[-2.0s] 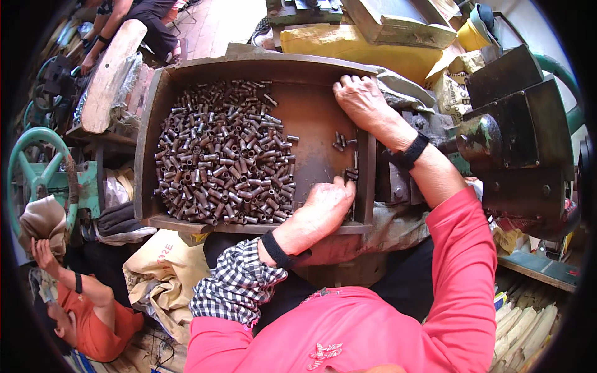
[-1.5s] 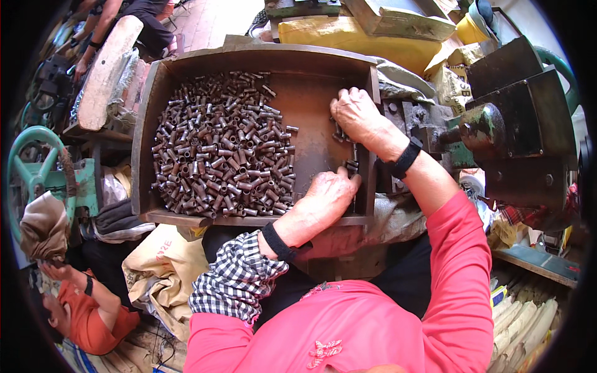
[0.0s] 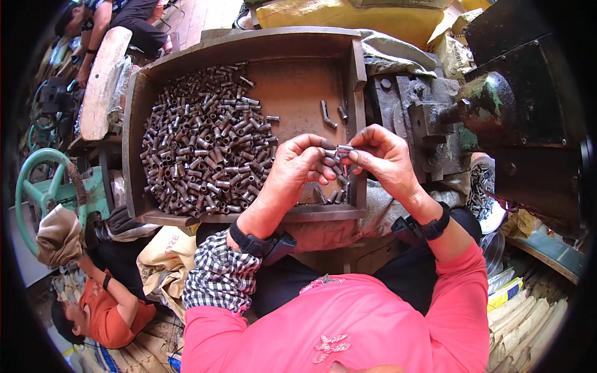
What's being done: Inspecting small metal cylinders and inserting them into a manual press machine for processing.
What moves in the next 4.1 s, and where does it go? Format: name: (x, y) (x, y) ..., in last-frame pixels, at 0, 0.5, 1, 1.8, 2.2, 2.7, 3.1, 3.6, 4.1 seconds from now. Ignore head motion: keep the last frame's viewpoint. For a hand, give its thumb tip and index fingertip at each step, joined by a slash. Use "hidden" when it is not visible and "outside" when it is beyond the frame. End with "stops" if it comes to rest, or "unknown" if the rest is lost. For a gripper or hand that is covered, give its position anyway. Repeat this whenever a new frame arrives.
handful of small metal cylinders: (330, 159) (333, 159) (332, 158) (335, 171) (330, 160) (306, 142) (311, 142) (317, 151) (318, 149)
small metal cylinder: (344, 150) (349, 150) (345, 149) (344, 157) (341, 165) hidden hidden hidden hidden
left hand: (320, 148)/(328, 145) (327, 151)/(331, 149) (326, 149)/(331, 148) (333, 154)/(336, 160) (336, 171)/(339, 154) (302, 148)/(307, 135) (306, 155)/(310, 150) (316, 155)/(314, 148) (326, 156)/(329, 150)
right hand: (352, 154)/(354, 147) (355, 153)/(356, 145) (359, 143)/(356, 142) (359, 153)/(359, 150) (350, 156)/(349, 160) (338, 154)/(337, 150) (349, 156)/(351, 148) (352, 154)/(348, 148) (354, 146)/(351, 143)

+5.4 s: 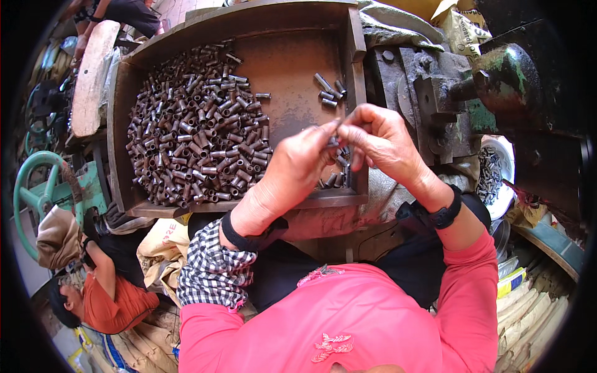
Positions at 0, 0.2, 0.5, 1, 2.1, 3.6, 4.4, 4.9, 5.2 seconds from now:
handful of small metal cylinders: (304, 122) (303, 121) (307, 127) (313, 137) (292, 119) (366, 123) (383, 87) (397, 87) (397, 88)
small metal cylinder: hidden hidden hidden (330, 122) (324, 129) (398, 131) (405, 97) (412, 99) (411, 99)
left hand: (332, 151)/(340, 121) (310, 129)/(314, 118) (311, 152)/(314, 143) (315, 142)/(311, 135) (303, 122)/(306, 124) (388, 133)/(383, 127) (396, 94)/(393, 96) (413, 98)/(405, 94) (411, 99)/(406, 93)
right hand: (344, 132)/(346, 134) (355, 142)/(353, 135) (342, 149)/(343, 139) (346, 128)/(349, 122) (340, 128)/(337, 128) unknown

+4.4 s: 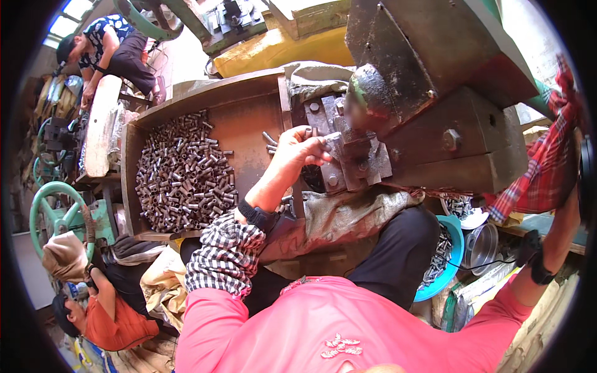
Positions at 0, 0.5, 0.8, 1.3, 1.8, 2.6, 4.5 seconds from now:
green press handwheel wrapped with red plaid cloth: (552, 154) (552, 158) (551, 160) hidden hidden (563, 158) (508, 202)
handful of small metal cylinders: (312, 133) (322, 131) (323, 131) (323, 137) (327, 132) hidden hidden
left hand: (322, 137)/(322, 138) (335, 137)/(331, 134) (335, 138)/(333, 133) (328, 143)/(333, 133) (337, 134)/(336, 133) (323, 139)/(328, 130) (288, 205)/(285, 195)

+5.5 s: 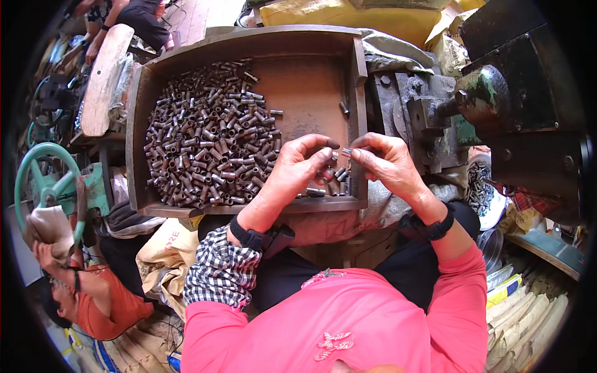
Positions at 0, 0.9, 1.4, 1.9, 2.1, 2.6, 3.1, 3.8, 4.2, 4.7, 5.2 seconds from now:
handful of small metal cylinders: (331, 157) (330, 158) (340, 176) (328, 180) (324, 178) (291, 162) (307, 157) (329, 152) (326, 146) (316, 140) (316, 141)
small metal cylinder: (347, 152) (343, 154) (349, 188) (342, 188) (330, 181) hidden hidden hidden hidden hidden hidden
small metal cylinder: hidden hidden hidden hidden hidden hidden (343, 154) (345, 150) (355, 147) (346, 146) (343, 148)
left hand: (330, 152)/(332, 147) (327, 148)/(333, 150) (344, 202)/(350, 172) (338, 196)/(347, 167) (334, 197)/(347, 169) (296, 167)/(299, 157) (316, 165)/(313, 160) (334, 159)/(331, 156) (333, 153)/(336, 151) (324, 146)/(329, 142) (327, 145)/(329, 145)
right hand: (354, 156)/(354, 156) (355, 152)/(351, 153) (358, 184)/(348, 167) (350, 178)/(344, 165) (338, 177)/(332, 161) (324, 185)/(323, 182) (348, 161)/(354, 153) (354, 156)/(350, 154) (351, 153)/(353, 145) (358, 142)/(358, 140) (357, 146)/(356, 140)

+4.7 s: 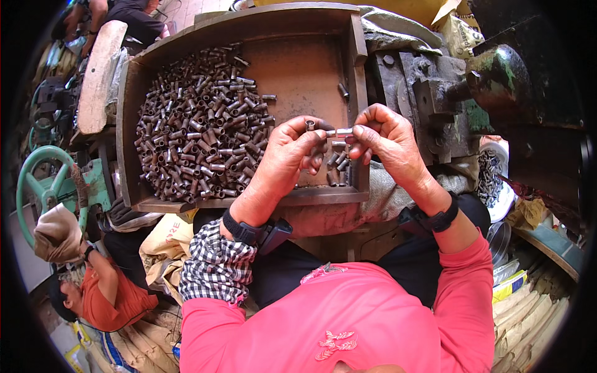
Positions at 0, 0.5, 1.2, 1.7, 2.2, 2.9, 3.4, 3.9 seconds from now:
handful of small metal cylinders: (312, 126) (311, 127) (311, 130) (320, 141) (328, 135) (376, 82) (408, 86) (398, 86)
small metal cylinder: (344, 132) (341, 135) (343, 137) (347, 147) (358, 142) (399, 90) (431, 104) (417, 99)
left hand: (321, 133)/(326, 128) (323, 131)/(326, 131) (326, 134)/(331, 134) (337, 152)/(339, 150) (347, 143)/(347, 139) (392, 90)/(388, 88) (409, 96)/(404, 93) (411, 98)/(407, 94)
right hand: (358, 128)/(358, 125) (357, 132)/(356, 126) (359, 134)/(359, 126) (355, 149)/(351, 140) unknown

